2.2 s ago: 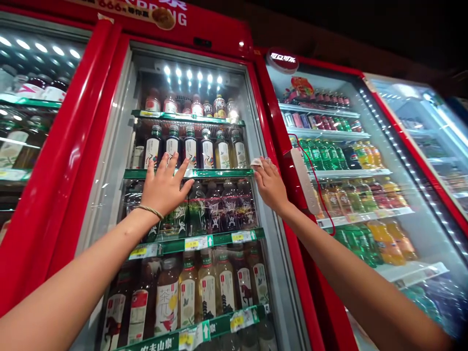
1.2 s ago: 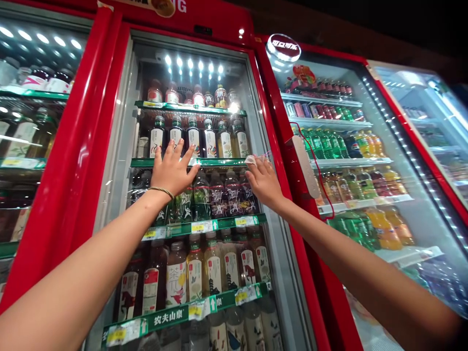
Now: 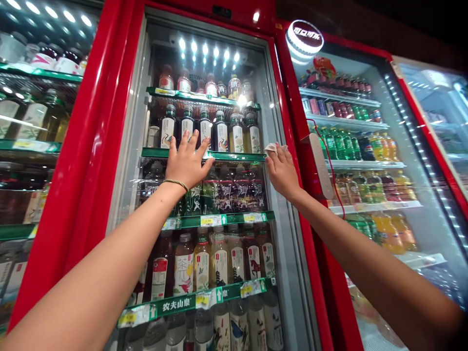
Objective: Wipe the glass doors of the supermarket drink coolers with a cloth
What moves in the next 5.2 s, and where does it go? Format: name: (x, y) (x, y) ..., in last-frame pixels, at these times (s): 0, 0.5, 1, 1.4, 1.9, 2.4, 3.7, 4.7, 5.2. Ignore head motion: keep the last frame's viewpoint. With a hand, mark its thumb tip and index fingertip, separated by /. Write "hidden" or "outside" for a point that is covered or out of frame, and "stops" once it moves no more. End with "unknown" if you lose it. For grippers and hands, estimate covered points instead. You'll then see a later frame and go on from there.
small white cloth: (271, 148) (270, 152) (254, 153) (252, 149) (233, 144) (232, 139) (227, 144) (232, 145) (224, 142)
left hand: (213, 158)/(210, 137) (213, 159)/(211, 135) (213, 159)/(210, 136) (213, 159)/(210, 136) (211, 157)/(210, 138) (195, 151)/(202, 142) (221, 157)/(221, 154) (234, 160)/(231, 143) (221, 157)/(227, 145)
right hand: (263, 157)/(263, 146) (264, 160)/(264, 149) (252, 164)/(251, 150) (248, 158)/(248, 144) (234, 156)/(230, 142) (227, 153)/(225, 141) (226, 159)/(230, 123) (259, 150)/(263, 135) (258, 151)/(263, 136)

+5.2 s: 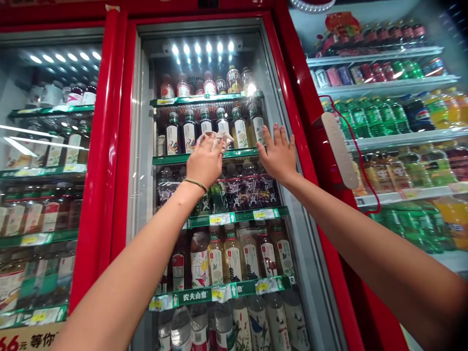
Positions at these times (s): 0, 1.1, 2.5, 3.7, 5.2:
small white cloth: (219, 140) (204, 138) (196, 133) (206, 145) (203, 144)
left hand: (218, 156)/(223, 143) (203, 155)/(211, 142) (207, 147)/(207, 135) (212, 162)/(216, 147) (212, 162)/(210, 145)
right hand: (258, 144)/(263, 126) (226, 136)/(226, 119) (226, 141)/(219, 125) (225, 142)/(221, 126) (225, 141)/(218, 130)

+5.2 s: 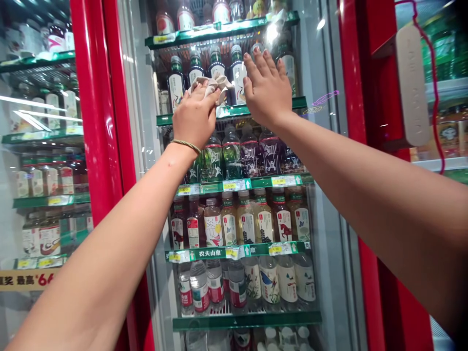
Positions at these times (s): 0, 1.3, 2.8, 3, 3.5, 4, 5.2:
small white cloth: (216, 87) (206, 89) (195, 85) (190, 79) (187, 89) (179, 86) (176, 89)
left hand: (227, 112)/(224, 90) (218, 117)/(219, 90) (195, 109)/(207, 90) (190, 107)/(203, 89) (185, 110)/(195, 92) (179, 110)/(186, 94) (179, 117)/(188, 101)
right hand: (247, 77)/(235, 69) (248, 72)/(237, 62) (244, 76)/(240, 50) (244, 78)/(241, 50) (243, 79)/(242, 53) (226, 77)/(236, 52) (216, 88)/(214, 66)

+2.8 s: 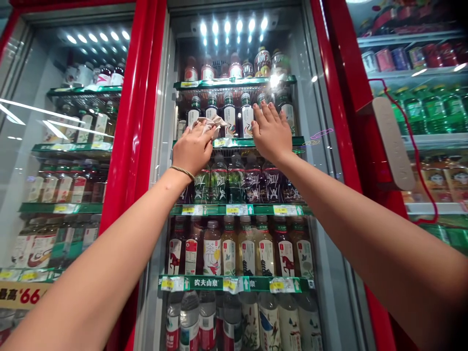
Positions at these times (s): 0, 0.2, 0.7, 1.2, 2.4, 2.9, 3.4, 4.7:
small white cloth: (213, 123) (210, 118) (206, 124) (200, 122) (197, 124) (185, 124) (186, 137) (194, 143)
left hand: (210, 140)/(222, 127) (207, 138)/(218, 125) (202, 140)/(211, 127) (197, 140)/(204, 127) (196, 145)/(205, 133) (187, 145)/(194, 132) (183, 155)/(189, 139) (194, 164)/(200, 149)
right hand: (253, 120)/(251, 101) (253, 121)/(252, 101) (253, 122)/(252, 103) (238, 118)/(248, 101) (230, 126)/(229, 110) (229, 127)/(229, 108) (222, 153)/(226, 131) (223, 157)/(226, 134)

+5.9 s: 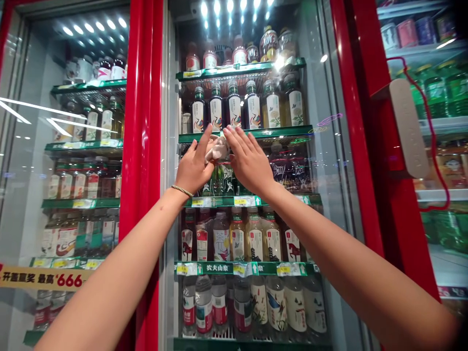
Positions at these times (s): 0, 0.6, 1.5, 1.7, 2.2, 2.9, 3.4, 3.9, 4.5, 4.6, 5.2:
small white cloth: (218, 149) (221, 155) (232, 140) (233, 138) (243, 147) (247, 145) (249, 146) (254, 140) (245, 148) (253, 151) (245, 139)
left hand: (215, 160)/(217, 131) (220, 164)/(214, 128) (220, 159)/(226, 137) (220, 159)/(225, 138) (228, 152)/(227, 137) (228, 154)/(225, 137) stops
right hand: (236, 156)/(224, 131) (230, 158)/(222, 149) (237, 151)/(226, 143) (240, 151)/(229, 145) (252, 146)/(240, 139) (257, 151)/(249, 146) (253, 150)/(248, 146) (259, 146)/(254, 143) (253, 152)/(249, 149) (256, 154)/(252, 151) (254, 146)/(248, 143)

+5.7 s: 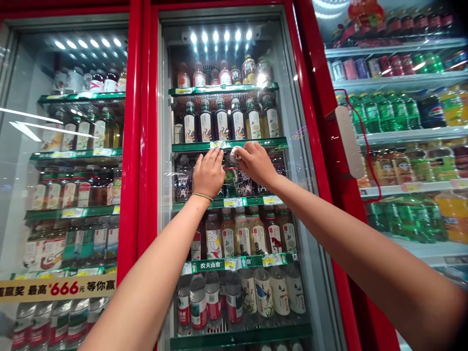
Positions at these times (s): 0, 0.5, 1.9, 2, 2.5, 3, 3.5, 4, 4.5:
small white cloth: (235, 153) (246, 158) (268, 135) (256, 145) (262, 149) (274, 148) (284, 144) (287, 153) (280, 155)
left hand: (220, 166)/(224, 151) (221, 165)/(225, 151) (246, 162)/(248, 150) (246, 162)/(248, 150) (245, 162)/(248, 151) (245, 163)/(249, 150) (247, 166)/(253, 155) stops
right hand: (243, 157)/(237, 155) (251, 160)/(245, 158) (273, 143)/(264, 140) (269, 146)/(259, 145) (272, 149)/(263, 149) (280, 149)/(268, 148) (284, 153)/(278, 152) (287, 159)/(278, 152) (283, 162)/(275, 156)

